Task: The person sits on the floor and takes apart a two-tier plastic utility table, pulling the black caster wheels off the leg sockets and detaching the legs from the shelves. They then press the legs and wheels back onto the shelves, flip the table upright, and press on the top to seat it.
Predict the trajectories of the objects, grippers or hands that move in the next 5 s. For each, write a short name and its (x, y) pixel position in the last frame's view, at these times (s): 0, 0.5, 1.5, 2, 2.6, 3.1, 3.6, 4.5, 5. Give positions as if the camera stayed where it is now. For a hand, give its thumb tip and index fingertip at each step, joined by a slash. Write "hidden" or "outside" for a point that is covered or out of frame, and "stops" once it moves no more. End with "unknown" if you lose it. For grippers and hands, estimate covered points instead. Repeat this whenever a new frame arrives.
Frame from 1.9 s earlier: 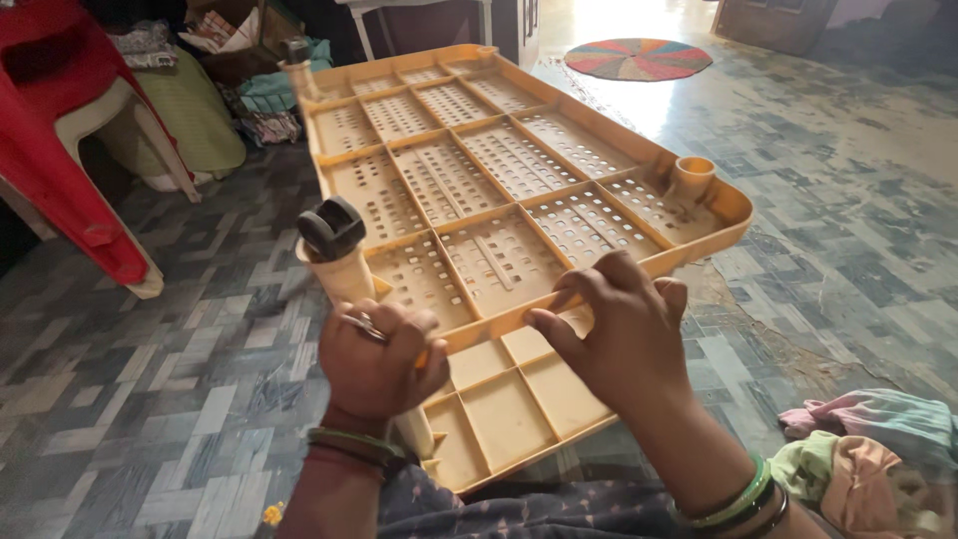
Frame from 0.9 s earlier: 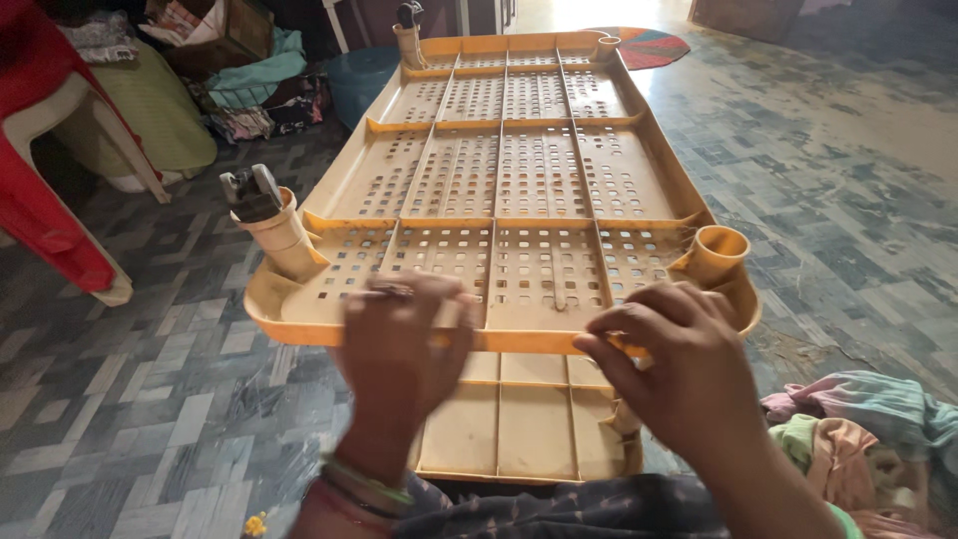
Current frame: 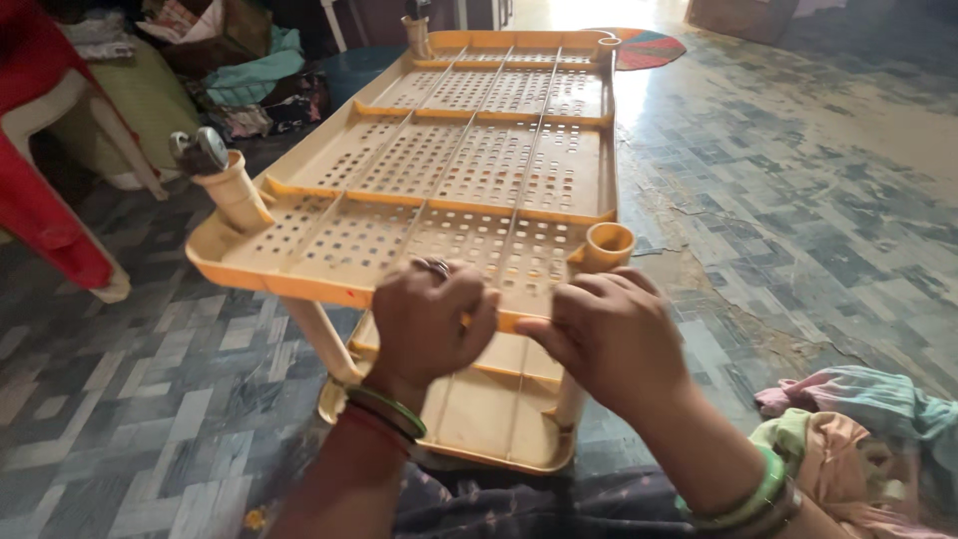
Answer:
yellow two-tier plastic table: (457, 180) (436, 170) (443, 174) (470, 185) (460, 188) (458, 187) (481, 199) stops
black caster wheel with beige stem: hidden hidden hidden hidden hidden hidden hidden (753, 480) (684, 438)
left hand: (495, 291)/(472, 304) (442, 256)/(434, 265) (530, 321)/(495, 334) (495, 335)/(462, 357) (540, 329)/(534, 288) (538, 327)/(533, 281) (691, 418)/(679, 371) (694, 471)/(675, 486) (686, 474)/(654, 448)
right hand: (524, 328)/(573, 326) (475, 314)/(501, 308) (531, 271)/(537, 239) (509, 314)/(528, 276) (567, 335)/(564, 310) (594, 362)/(582, 349) (689, 363)/(680, 352) (806, 524)/(808, 527) (731, 477)/(735, 480)

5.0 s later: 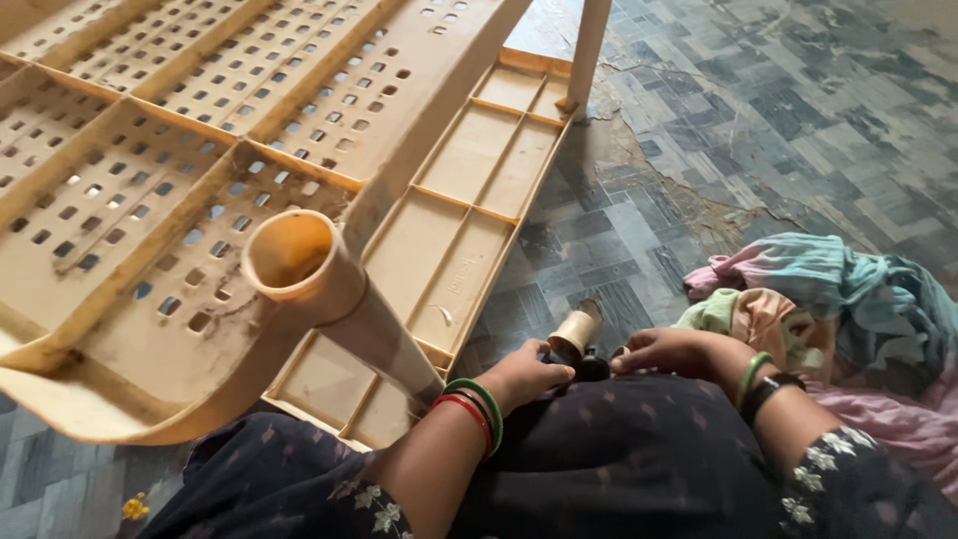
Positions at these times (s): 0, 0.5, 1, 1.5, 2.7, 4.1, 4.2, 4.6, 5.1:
black caster wheel with beige stem: (596, 367) (550, 347) (553, 328) (538, 306) (326, 191) (232, 166) (233, 168) (218, 176) (234, 178)
black caster wheel with beige stem: (570, 338) (515, 323) (503, 333) (505, 390) stops
left hand: (571, 374)/(546, 348) (536, 363)/(505, 332) (542, 369)/(527, 342) (535, 352)/(516, 308) (277, 358)/(257, 172) (165, 238)/(189, 131) (158, 227)/(185, 129) (84, 207)/(156, 100) (105, 214)/(163, 104)
right hand: (621, 365)/(627, 364) (560, 345)/(567, 337) (569, 314)/(553, 325) (558, 290)/(539, 290) (368, 243)/(363, 115) (234, 227)/(287, 145) (215, 218)/(287, 136) (230, 216)/(241, 126) (239, 226)/(242, 150)

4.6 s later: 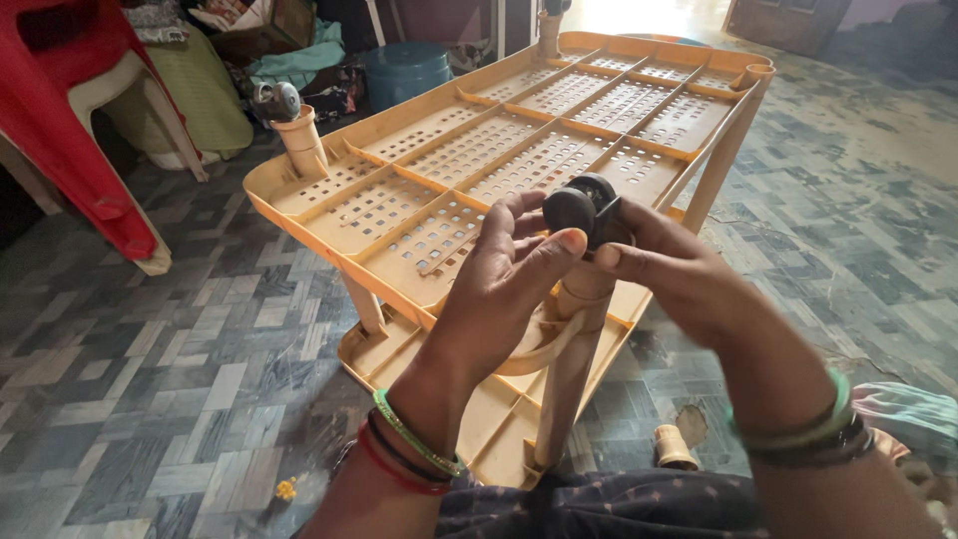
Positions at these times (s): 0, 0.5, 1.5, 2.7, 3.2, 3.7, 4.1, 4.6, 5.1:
left hand: (569, 239)/(544, 196) (586, 243)/(552, 198) (587, 241)/(536, 192) (587, 243)/(552, 208) (581, 244)/(554, 212) (555, 224)/(513, 180) (557, 228)/(520, 189) (553, 228)/(521, 188) (574, 239)/(537, 202)
right hand: (602, 258)/(574, 215) (588, 267)/(574, 228) (607, 266)/(577, 218) (618, 257)/(579, 219) (599, 275)/(571, 217) (559, 275)/(550, 190) (535, 236)/(601, 183) (581, 295)/(531, 160) (553, 261)/(575, 189)

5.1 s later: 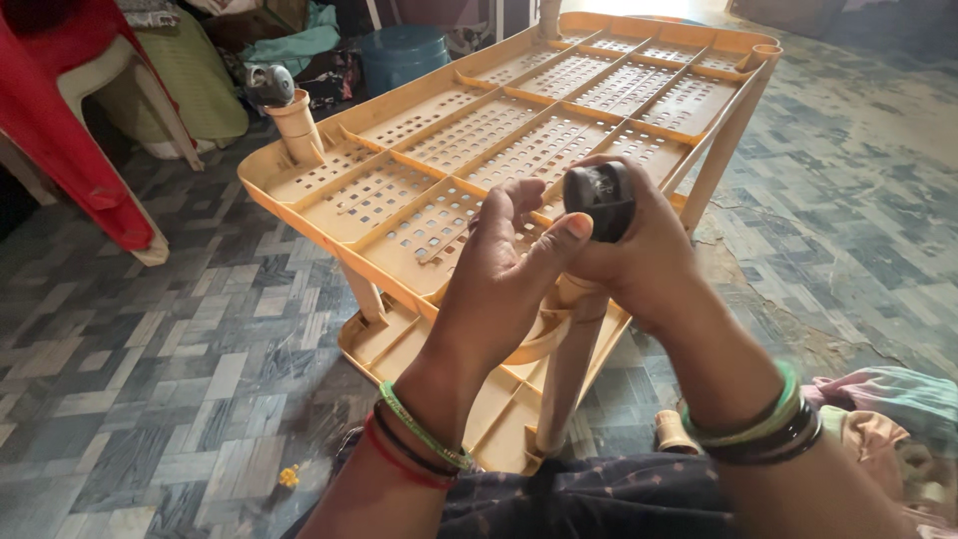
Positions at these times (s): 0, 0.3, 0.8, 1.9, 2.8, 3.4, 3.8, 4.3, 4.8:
black caster wheel with beige stem: (596, 228) (601, 226) (588, 226) (624, 232) (346, 230) stops
left hand: (578, 223)/(538, 186) (577, 226)/(536, 188) (580, 224)/(541, 180) (629, 286)/(555, 246) (482, 257)/(451, 212) (325, 257)/(272, 236) (516, 273)/(522, 234) (537, 240)/(531, 213) (434, 261)/(418, 250)
right hand: (555, 247)/(577, 172) (551, 228)/(613, 166) (592, 268)/(545, 146) (606, 271)/(644, 162) (580, 218)/(590, 171) (496, 250)/(524, 238) (507, 250)/(507, 216) (623, 218)/(643, 169) (650, 246)/(678, 191)

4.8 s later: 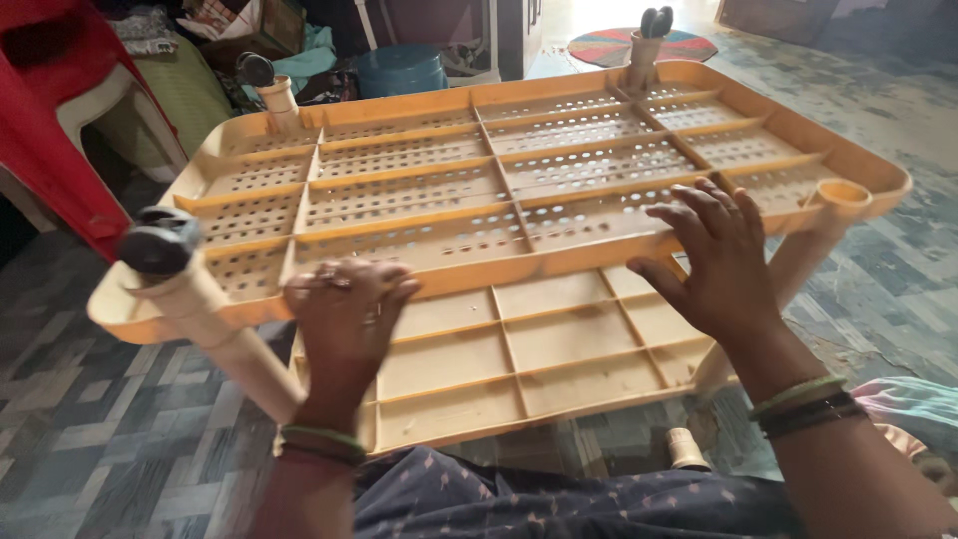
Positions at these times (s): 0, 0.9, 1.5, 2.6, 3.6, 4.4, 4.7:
yellow two-tier plastic table: (501, 192) (490, 195) (486, 197) (453, 198) (439, 203) stops
left hand: (414, 286)/(397, 276) (642, 273)/(634, 246) (626, 280)/(604, 274) (575, 317)/(552, 255) (663, 290)/(695, 246) stops
right hand: (631, 264)/(655, 209) (657, 285)/(683, 244) (679, 287)/(726, 258) (661, 298)/(674, 248) (686, 401)/(678, 396) (659, 426)/(665, 429) (650, 445)/(649, 434)

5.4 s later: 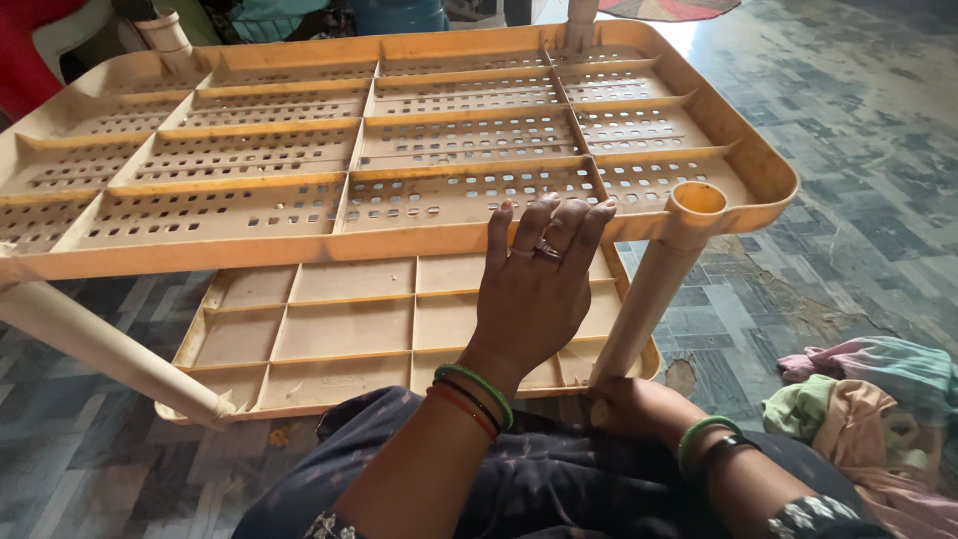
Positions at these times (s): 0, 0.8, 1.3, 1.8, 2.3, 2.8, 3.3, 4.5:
black caster wheel with beige stem: hidden (660, 340) (728, 260) (793, 172) (728, 135) (722, 134) (721, 144) (731, 144)
right hand: (590, 406)/(588, 401) (655, 362)/(676, 298) (753, 296)/(769, 255) (785, 208)/(771, 158) (714, 188)/(752, 120) (697, 188)/(714, 138) (686, 186)/(735, 165) (668, 152)/(768, 91)

